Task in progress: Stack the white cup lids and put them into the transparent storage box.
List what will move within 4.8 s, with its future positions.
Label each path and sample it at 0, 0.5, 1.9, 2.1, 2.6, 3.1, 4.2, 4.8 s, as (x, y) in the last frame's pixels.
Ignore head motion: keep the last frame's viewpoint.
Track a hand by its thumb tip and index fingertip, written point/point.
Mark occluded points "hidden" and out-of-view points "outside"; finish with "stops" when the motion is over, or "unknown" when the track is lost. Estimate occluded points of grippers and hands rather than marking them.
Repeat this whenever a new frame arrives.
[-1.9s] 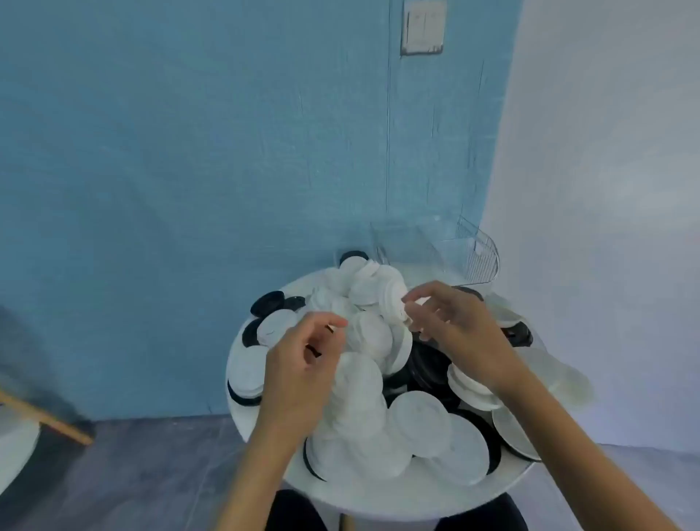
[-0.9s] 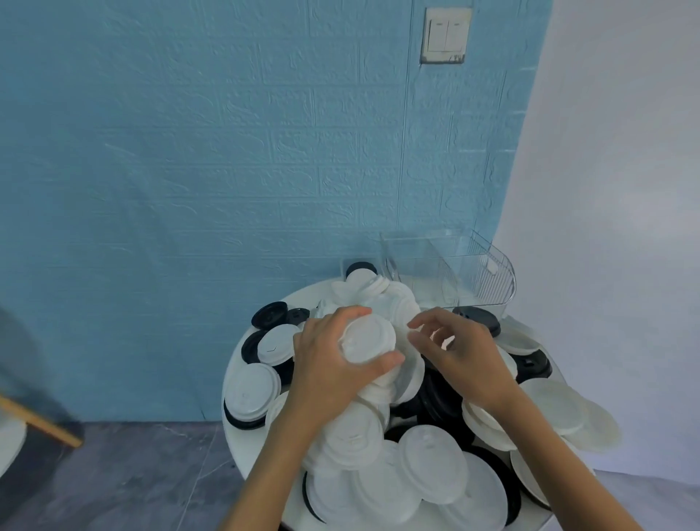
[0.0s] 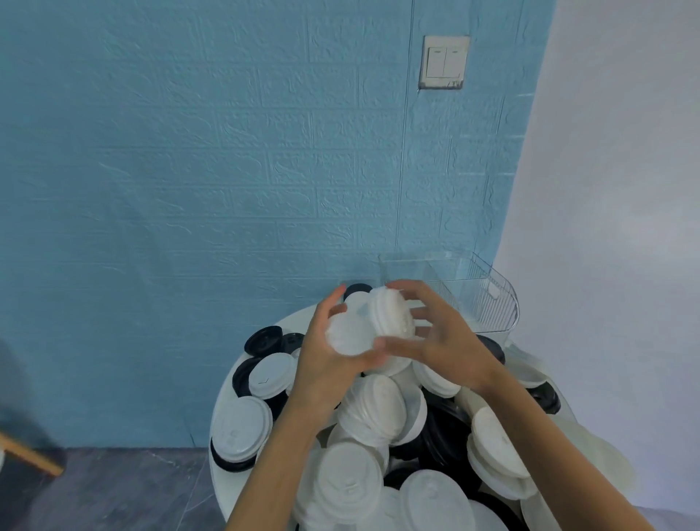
stack of white cup lids: (350, 333) (364, 338) (368, 343) (342, 339) (338, 346) (360, 345) (355, 348) (374, 340)
white cup lid: (390, 314) (373, 331) hidden hidden hidden hidden hidden hidden
white cup lid: (384, 405) (384, 405) (384, 405) (384, 405) (398, 354) (364, 341) hidden hidden
white cup lid: (413, 414) (413, 414) (413, 414) (413, 414) (413, 414) (413, 414) (410, 395) (377, 336)
left hand: (396, 361)/(352, 286) (376, 354)/(359, 282) (400, 366)/(383, 308) (375, 366)/(355, 303) (374, 380)/(346, 306) (391, 380)/(366, 300) (390, 373)/(365, 321) (418, 381)/(378, 300)
right hand: (373, 348)/(384, 291) (363, 373)/(354, 303) (382, 336)/(383, 296) (384, 394)/(383, 350) (386, 393)/(388, 332) (345, 348)/(346, 315) (397, 430)/(398, 366) (358, 366)/(365, 317)

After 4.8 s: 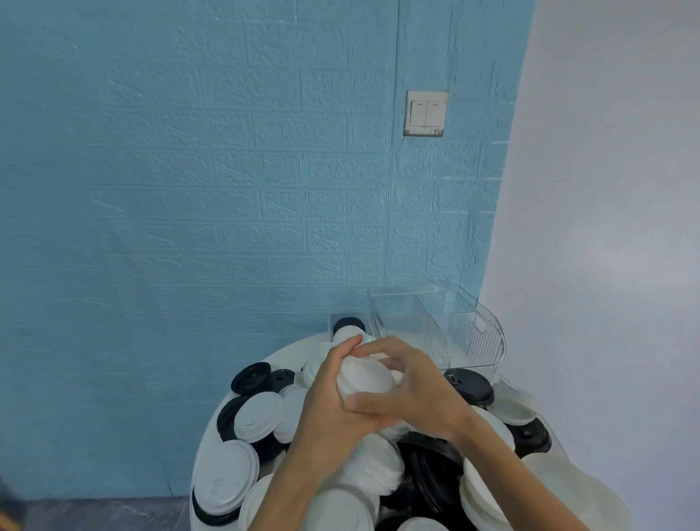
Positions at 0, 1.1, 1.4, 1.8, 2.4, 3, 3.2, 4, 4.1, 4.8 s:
stack of white cup lids: (363, 380) (349, 383) (349, 384) (352, 385) (365, 383) (346, 379) (349, 381) (354, 383) (355, 383) (364, 382)
white cup lid: hidden (425, 414) (428, 399) (384, 358) (367, 372) hidden hidden hidden hidden hidden
white cup lid: hidden hidden hidden (424, 405) (423, 398) (422, 394) (422, 392) (356, 376) (356, 377) hidden
left hand: (408, 422)/(367, 338) (384, 413)/(360, 354) (383, 413)/(362, 355) (397, 412)/(362, 348) (404, 423)/(369, 339) (384, 413)/(352, 347) (388, 415)/(358, 351) (393, 421)/(362, 353) (397, 414)/(360, 348) (401, 415)/(369, 355)
right hand: (347, 408)/(354, 355) (401, 443)/(401, 407) (406, 404)/(402, 381) (368, 337)/(365, 328) (350, 345)/(357, 331) (407, 409)/(415, 371) (409, 407)/(415, 365) (341, 398)/(345, 356) (351, 389)/(349, 353) (498, 385)/(513, 364)

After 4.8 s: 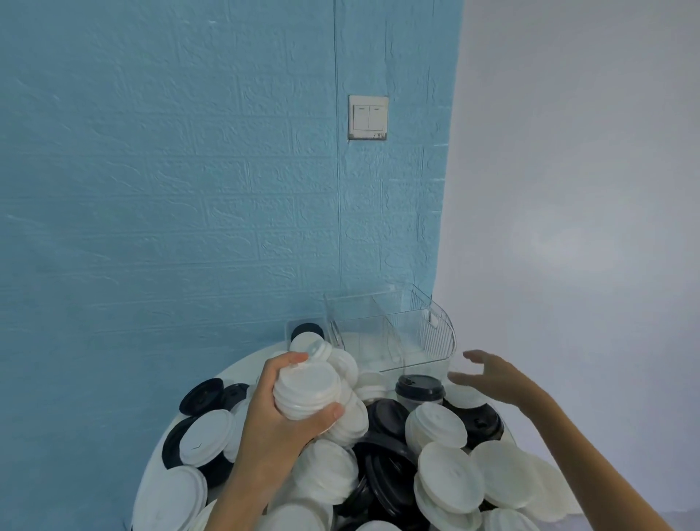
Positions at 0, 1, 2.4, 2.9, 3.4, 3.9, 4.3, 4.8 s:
stack of white cup lids: (307, 391) (321, 375) (263, 379) (267, 389) (264, 389) (283, 377) (285, 368) (288, 370)
white cup lid: (465, 394) (375, 346) hidden hidden hidden hidden hidden hidden
white cup lid: hidden hidden (326, 402) (327, 403) (330, 398) (290, 338) (286, 352) (289, 357)
left hand: (344, 421)/(313, 363) (362, 404)/(328, 348) (302, 393)/(263, 345) (300, 405)/(266, 354) (299, 407)/(263, 357) (321, 393)/(278, 342) (326, 394)/(281, 342) (331, 389)/(279, 333)
right hand: (448, 378)/(463, 356) (356, 342)/(350, 337) (334, 379)/(343, 357) (306, 433)/(314, 379) (310, 423)/(322, 380) (280, 366)/(290, 321) (273, 384)/(284, 341) (282, 373)/(288, 349)

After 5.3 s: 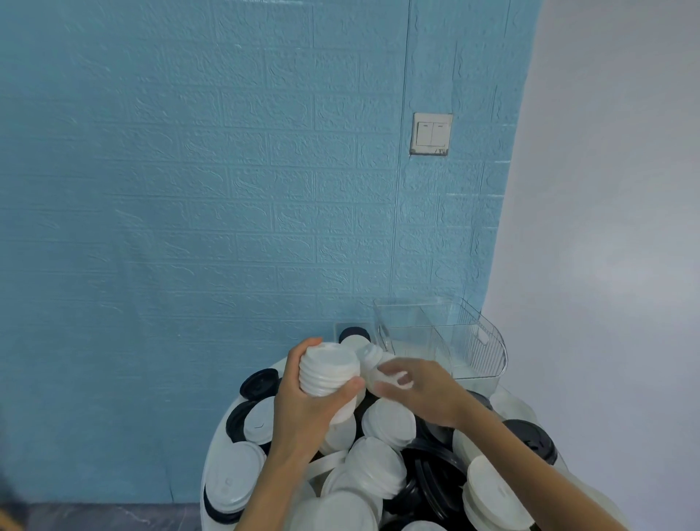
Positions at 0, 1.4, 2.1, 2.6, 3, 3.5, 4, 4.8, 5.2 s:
stack of white cup lids: (329, 372) (351, 376) (346, 371) (356, 370) (354, 374) (346, 378) (346, 378) (358, 371) (365, 365)
white cup lid: (387, 376) (355, 366) hidden hidden hidden hidden hidden hidden hidden
white cup lid: (390, 423) (390, 423) (387, 413) (358, 350) (356, 360) hidden hidden hidden hidden
white cup lid: hidden hidden hidden (387, 428) (387, 428) (387, 428) (385, 423) (362, 355) (373, 352)
left hand: (369, 387)/(327, 343) (389, 394)/(350, 346) (379, 389)/(340, 340) (401, 386)/(355, 340) (394, 394)/(344, 334) (384, 394)/(341, 348) (382, 397)/(340, 347) (404, 393)/(355, 335) (402, 385)/(363, 340)
right hand: (374, 384)/(376, 365) (340, 375)/(347, 335) (371, 427)/(379, 387) (337, 365)/(341, 332) (335, 379)/(337, 341) (382, 418)/(388, 403) (376, 435)/(380, 399) (354, 366)/(354, 341) (365, 363)/(360, 336)

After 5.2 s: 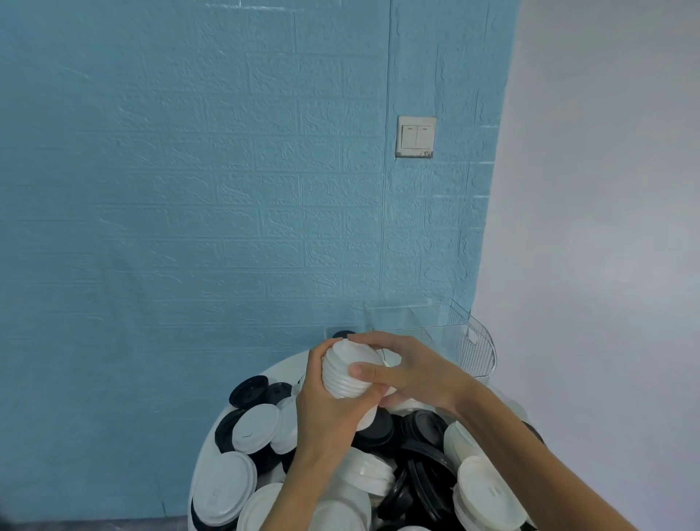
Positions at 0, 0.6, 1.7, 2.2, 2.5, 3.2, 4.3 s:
stack of white cup lids: (352, 370) (391, 352) (445, 288) (437, 303) (436, 312) (432, 324) (440, 343)
left hand: (389, 389)/(349, 345) (426, 366)/(383, 318) (457, 287)/(435, 271) (450, 316)/(428, 292) (450, 322)/(424, 301) (444, 325)/(427, 308) (424, 315)/(431, 319)
right hand: (351, 368)/(346, 340) (387, 345)/(384, 318) (447, 276)/(449, 275) (440, 296)/(442, 296) (435, 303)/(432, 308) (421, 318)/(433, 310) (439, 306)/(436, 300)

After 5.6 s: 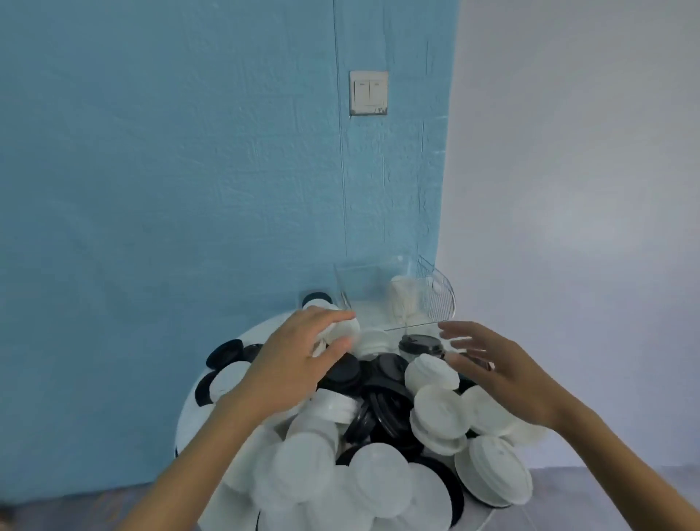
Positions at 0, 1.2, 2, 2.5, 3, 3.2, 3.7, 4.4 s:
short stack of white cup lids: (303, 465) (309, 454) (329, 460) (345, 464) (351, 482) (358, 494) (338, 478) (345, 474)
white cup lid: (381, 478) (372, 463) (338, 452) (347, 456) hidden hidden hidden hidden
left hand: (349, 335)/(354, 315) (341, 477)/(302, 412) (336, 469)/(320, 405) (349, 476)/(344, 417) (398, 530)/(358, 418) outside/(378, 439) (393, 520)/(350, 438) (395, 506)/(356, 441)
right hand: (451, 357)/(438, 329) (343, 497)/(356, 429) (305, 505)/(305, 427) (325, 507)/(332, 419) (335, 525)/(351, 416) outside/(362, 407) (493, 453)/(514, 428) (472, 475)/(519, 424)

